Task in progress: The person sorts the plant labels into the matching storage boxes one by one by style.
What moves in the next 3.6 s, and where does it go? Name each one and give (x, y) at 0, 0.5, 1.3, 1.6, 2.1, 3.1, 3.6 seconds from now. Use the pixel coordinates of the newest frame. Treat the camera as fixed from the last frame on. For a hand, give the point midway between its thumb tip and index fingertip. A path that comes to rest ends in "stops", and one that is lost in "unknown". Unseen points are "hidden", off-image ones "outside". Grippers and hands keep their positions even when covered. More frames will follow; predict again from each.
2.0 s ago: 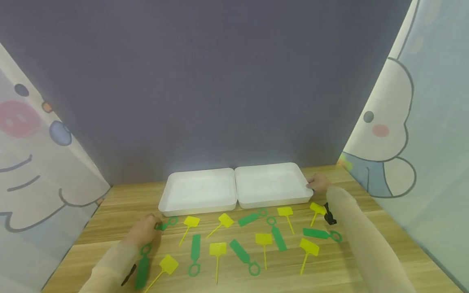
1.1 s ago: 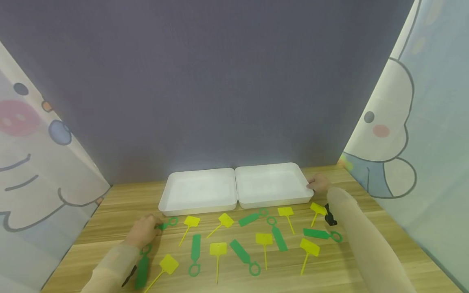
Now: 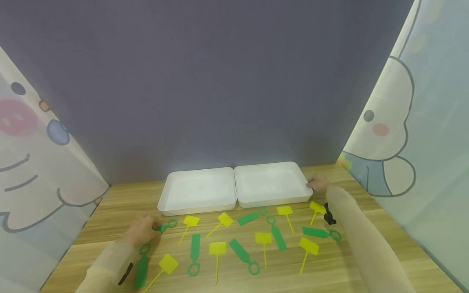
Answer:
green plant tag with ring: (163, 228) (164, 229) (169, 232) (174, 232) (191, 227) (229, 206) (243, 191)
left hand: (155, 238) (156, 238) (163, 241) (168, 241) (187, 236) (224, 212) (241, 196)

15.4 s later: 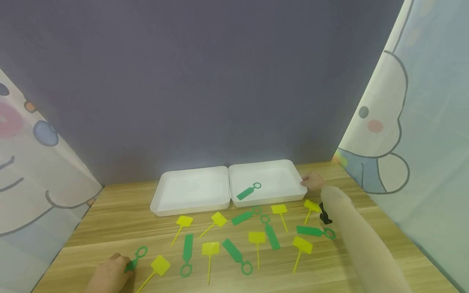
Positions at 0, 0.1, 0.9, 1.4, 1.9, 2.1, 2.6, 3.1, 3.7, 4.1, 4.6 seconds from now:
green plant tag with ring: (131, 265) (132, 265) (134, 265) (134, 265) (139, 259) (144, 257) (161, 249) (185, 235) (222, 213) (241, 196) (259, 186)
left hand: (124, 279) (125, 278) (126, 278) (125, 277) (131, 270) (137, 268) (155, 261) (182, 245) (218, 221) (238, 201) (258, 190)

